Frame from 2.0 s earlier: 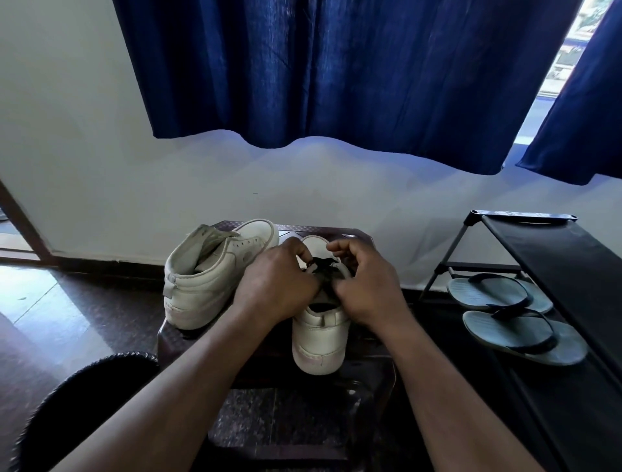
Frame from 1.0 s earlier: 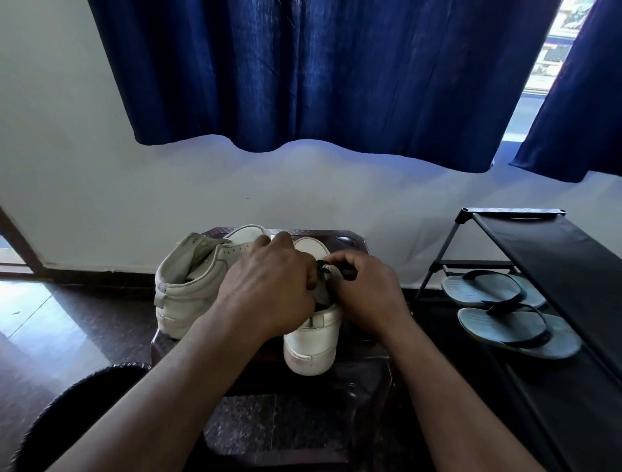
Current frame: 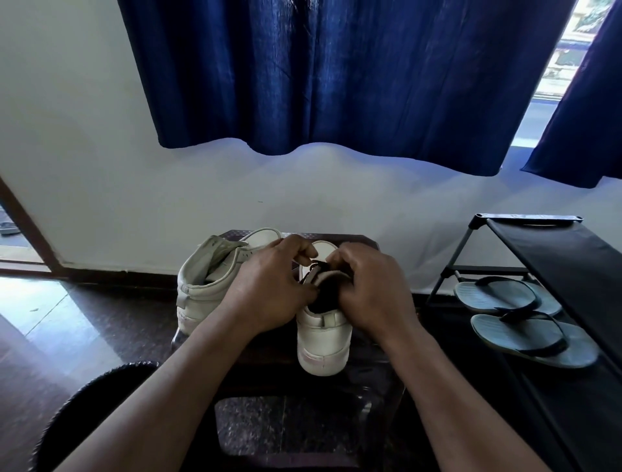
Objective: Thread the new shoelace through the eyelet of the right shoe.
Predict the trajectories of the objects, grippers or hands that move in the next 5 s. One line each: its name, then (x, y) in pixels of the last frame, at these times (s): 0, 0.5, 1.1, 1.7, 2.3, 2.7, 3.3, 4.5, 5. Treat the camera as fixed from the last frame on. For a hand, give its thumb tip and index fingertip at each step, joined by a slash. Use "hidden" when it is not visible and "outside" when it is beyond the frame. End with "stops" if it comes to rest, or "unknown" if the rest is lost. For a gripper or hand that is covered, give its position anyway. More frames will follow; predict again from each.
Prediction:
black shoelace: (319, 268) (322, 269) (318, 267) (318, 267) (326, 270) (332, 243) (356, 110) (354, 65) (371, 76)
left hand: (313, 291)/(317, 256) (326, 287)/(322, 268) (321, 263)/(315, 279) (299, 270)/(295, 286) (293, 252)/(301, 256) (307, 133)/(331, 139) outside outside outside
right hand: (335, 279)/(331, 271) (342, 279)/(333, 262) (340, 275)/(342, 273) (342, 274)/(354, 283) (368, 250)/(363, 255) (389, 149)/(374, 153) outside outside outside

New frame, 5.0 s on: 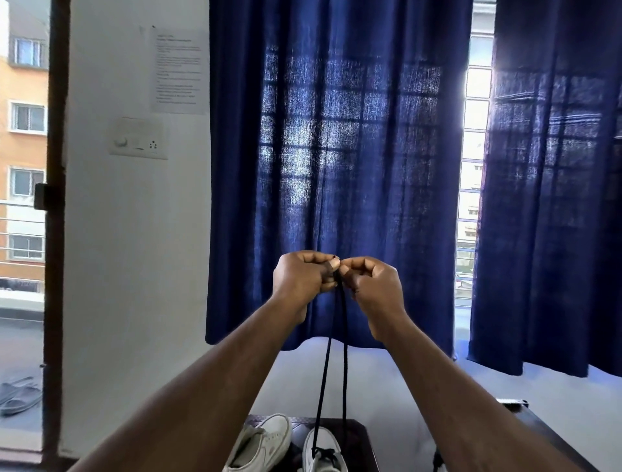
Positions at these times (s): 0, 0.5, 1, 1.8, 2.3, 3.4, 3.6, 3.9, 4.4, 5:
white sneaker (right foot): (325, 455) (325, 455) (325, 455) (325, 455) (325, 455) (325, 455) (304, 449) (299, 458) (291, 468) outside
black shoelace: (334, 368) (325, 364) (342, 370) (337, 405) (331, 435) (338, 466) outside (331, 471) (328, 470) (324, 470)
left hand: (338, 263)/(336, 262) (335, 267)/(340, 270) (303, 288)/(308, 288) (341, 413)/(340, 416) (324, 418)/(339, 419) (321, 458)/(335, 451) (322, 466)/(330, 465) (324, 471)/outside (316, 464)/(311, 465) outside/(318, 463)
right hand: (346, 273)/(340, 269) (329, 293)/(329, 305) (341, 375)/(341, 377) (357, 386)/(359, 369) (337, 458)/(321, 452) outside outside outside outside/(330, 471) outside/(340, 466)

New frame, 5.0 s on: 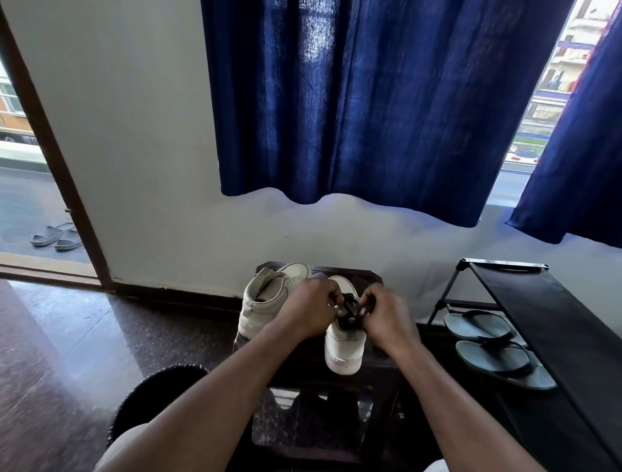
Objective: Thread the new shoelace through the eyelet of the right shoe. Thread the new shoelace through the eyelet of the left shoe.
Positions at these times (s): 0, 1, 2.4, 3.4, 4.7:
white sneaker (right foot): (345, 329) (344, 323) (360, 310) stops
white sneaker (left foot): (268, 299) (268, 299) (321, 303) (319, 307) (310, 320)
black shoelace: (349, 310) (349, 303) (367, 290) stops
black shoelace: hidden hidden hidden (382, 267) (363, 241)
left hand: (339, 312)/(340, 303) (329, 331)/(344, 316) (333, 313)/(333, 313) (331, 301)/(324, 295) (328, 258)/(330, 263)
right hand: (366, 317)/(362, 307) (349, 341)/(355, 324) (385, 332)/(387, 329) (386, 278)/(386, 273) (378, 236)/(377, 227)

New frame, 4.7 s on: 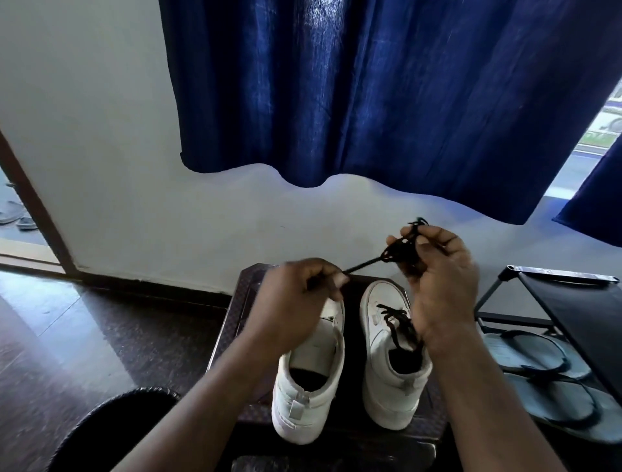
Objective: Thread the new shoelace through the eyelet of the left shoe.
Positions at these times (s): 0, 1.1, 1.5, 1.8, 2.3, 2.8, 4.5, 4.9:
white sneaker (left foot): (311, 368) (311, 368) (311, 368) (311, 368) (294, 384) stops
black shoelace: (398, 252) (354, 290) (342, 295) (345, 312) (323, 308) (325, 315) (321, 323) (321, 326)
left hand: (342, 277)/(345, 285) (326, 288)/(334, 285) (344, 301)/(336, 293) (345, 301)/(335, 303) (307, 332)/(316, 318) (294, 377)/(311, 337) (289, 339)/(315, 340) (281, 340)/(309, 335)
right hand: (419, 244)/(420, 230) (376, 292)/(371, 294) (344, 305)/(340, 292) (354, 310)/(348, 303) (324, 315)/(319, 308) (330, 320)/(328, 313) (328, 329)/(323, 326) (328, 332)/(320, 329)

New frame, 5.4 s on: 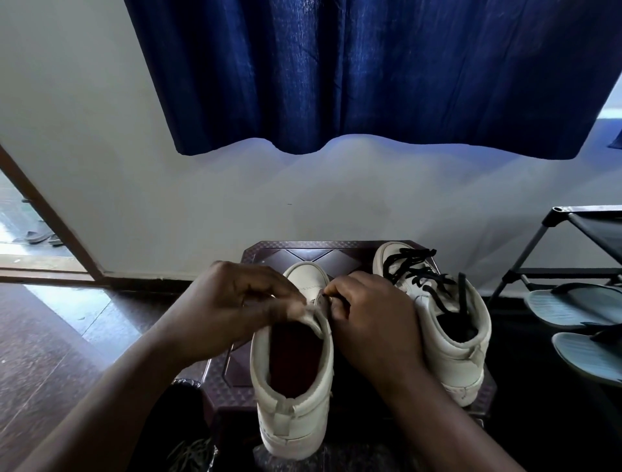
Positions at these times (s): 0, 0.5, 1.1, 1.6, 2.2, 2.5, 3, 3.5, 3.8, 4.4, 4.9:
black shoelace: (325, 295) (317, 292) (317, 292) (317, 288) (298, 266) (314, 285) (287, 295) (281, 294) (286, 295) (279, 290) (285, 293)
left hand: (302, 306)/(304, 299) (308, 294)/(307, 296) (308, 298)/(309, 296) (307, 295)/(309, 297) (294, 256)/(293, 258) (305, 305)/(294, 301) (267, 298)/(262, 303) (278, 294)/(279, 297) (285, 286)/(277, 297) (272, 285)/(274, 301) (280, 296)/(279, 293)
right hand: (336, 306)/(331, 303) (329, 303)/(320, 295) (328, 303)/(321, 296) (324, 298)/(319, 287) (305, 261)/(305, 267) (310, 264)/(305, 259) (295, 295)/(301, 302) (286, 291)/(293, 300) (283, 298)/(287, 299) (280, 297)/(295, 294) (291, 296)/(294, 295)

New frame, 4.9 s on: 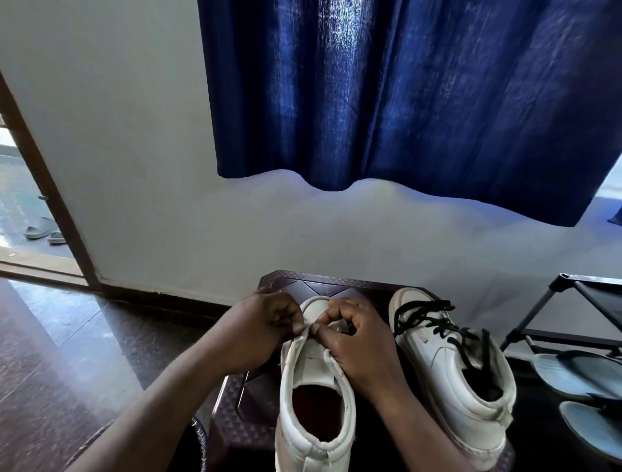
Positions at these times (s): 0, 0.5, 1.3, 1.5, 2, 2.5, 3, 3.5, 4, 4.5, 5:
black shoelace: (307, 327) (308, 327) (297, 312) (286, 323) (300, 330) (322, 334) (321, 321) (303, 324) (309, 324) (318, 325) (333, 299)
left hand: (300, 330)/(302, 326) (296, 326)/(300, 323) (295, 320)/(289, 330) (251, 300)/(247, 299) (290, 320)/(280, 326) (304, 324)/(294, 328) (297, 310)/(286, 312) (276, 322)/(268, 333) (279, 320)/(275, 326) (279, 297)/(274, 308) (283, 133)/(306, 132)
right hand: (313, 331)/(318, 331) (316, 328)/(319, 330) (318, 326)/(321, 328) (318, 326)/(321, 331) (324, 318)/(324, 321) (340, 316)/(351, 328) (354, 306)/(349, 303) (311, 323)/(309, 324) (324, 313)/(329, 311) (351, 303)/(344, 304) (449, 139)/(431, 132)

